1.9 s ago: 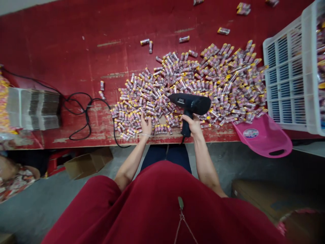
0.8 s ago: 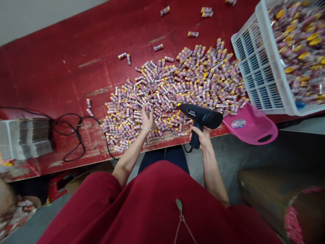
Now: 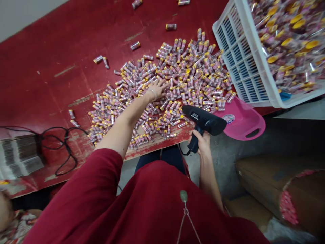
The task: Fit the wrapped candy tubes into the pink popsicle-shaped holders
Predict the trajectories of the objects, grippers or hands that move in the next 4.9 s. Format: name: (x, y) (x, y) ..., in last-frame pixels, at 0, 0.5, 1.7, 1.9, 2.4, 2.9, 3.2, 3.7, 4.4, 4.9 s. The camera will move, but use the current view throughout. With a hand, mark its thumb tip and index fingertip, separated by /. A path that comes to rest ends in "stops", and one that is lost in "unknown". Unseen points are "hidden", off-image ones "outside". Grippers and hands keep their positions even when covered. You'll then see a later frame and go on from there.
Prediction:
black hair dryer: (204, 121) (184, 110) (174, 118) (165, 112) (183, 131) (152, 145) (167, 146) (226, 131) (208, 136) (189, 151)
black power cord: (66, 141) (66, 141) (66, 141) (61, 146) (72, 139) (76, 136) (76, 135) (73, 136) (102, 145) (103, 148)
pile of wrapped candy tubes: (162, 91) (162, 91) (150, 106) stops
left hand: (167, 96)/(169, 85) (149, 96)/(145, 88) (154, 138)/(154, 130) (181, 165)/(184, 162) (137, 166)/(139, 164) (135, 167)/(135, 167) (134, 166)/(135, 165) (133, 171)/(133, 171) (148, 185)/(145, 184) (155, 184)/(152, 183)
right hand: (192, 130)/(192, 133) (177, 121)/(178, 124) (165, 130)/(168, 133) (160, 126)/(163, 128) (174, 142)/(179, 144) (148, 160)/(155, 157) (163, 159)/(170, 156) (211, 139)/(215, 140) (203, 150)/(207, 146) (194, 163)/(194, 157)

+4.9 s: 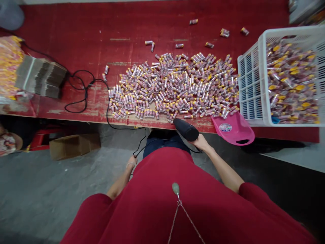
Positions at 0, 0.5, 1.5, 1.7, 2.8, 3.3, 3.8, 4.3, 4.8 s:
black hair dryer: (187, 130) (229, 115) (225, 97) (207, 90) (125, 77) (98, 92) (101, 80) (115, 74) hidden
black power cord: (108, 114) (109, 112) (107, 112) (108, 120) (106, 124) (105, 117) (91, 112) (75, 106) (32, 119)
left hand: (140, 159)/(138, 158) (167, 132)/(166, 134) (154, 141)/(154, 140) (126, 152)/(126, 151) (93, 137)/(99, 135) (111, 117)/(112, 118) unknown
right hand: (187, 140)/(189, 137) (212, 122)/(213, 124) (214, 102)/(215, 105) (199, 96)/(200, 100) (125, 89)/(132, 90) (99, 102)/(106, 102) (101, 91)/(106, 92) (113, 84)/(119, 84) unknown

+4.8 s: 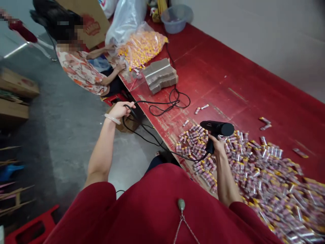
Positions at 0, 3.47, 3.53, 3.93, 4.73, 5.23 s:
black hair dryer: hidden hidden (187, 102) (167, 105) (137, 118) (130, 116)
black power cord: (138, 104) outside outside (80, 79) (96, 67) (98, 96)
left hand: (134, 103)/(135, 109) outside outside (77, 60)/(81, 67) (78, 47)/(89, 48) (96, 83)/(99, 86)

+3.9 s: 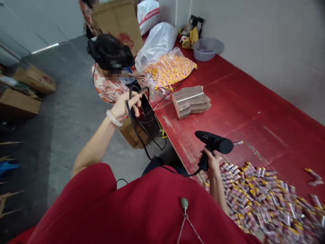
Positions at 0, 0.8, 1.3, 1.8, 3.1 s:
black hair dryer: (213, 143) (177, 154) (166, 146) (168, 150) (168, 135)
black power cord: (137, 112) (139, 89) (130, 116) (133, 125) (139, 111)
left hand: (143, 94)/(140, 99) (129, 70)/(137, 71) (133, 103)/(132, 106) (134, 115)/(135, 115) (134, 105)/(136, 107)
right hand: (204, 148)/(204, 149) (166, 157)/(170, 161) (157, 151)/(162, 156) (159, 154)/(164, 159) (159, 141)/(162, 145)

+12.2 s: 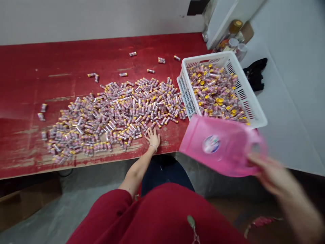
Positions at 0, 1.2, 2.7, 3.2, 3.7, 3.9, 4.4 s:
pink plastic scoop: (221, 146) (174, 113) (241, 116) (216, 131) (197, 142) (190, 146) (162, 119)
pile of wrapped candy tubes: (117, 117) (117, 103) (111, 113) (111, 113) (111, 113) (111, 113) (110, 106)
left hand: (158, 135)/(155, 128) (177, 96)/(174, 93) (162, 139)/(161, 132) (161, 140)/(159, 134) (158, 135)/(158, 128) (156, 134)/(153, 125) (144, 114)/(132, 112)
right hand: (233, 158)/(235, 157) (177, 125)/(179, 127) (257, 138)/(254, 131) unknown

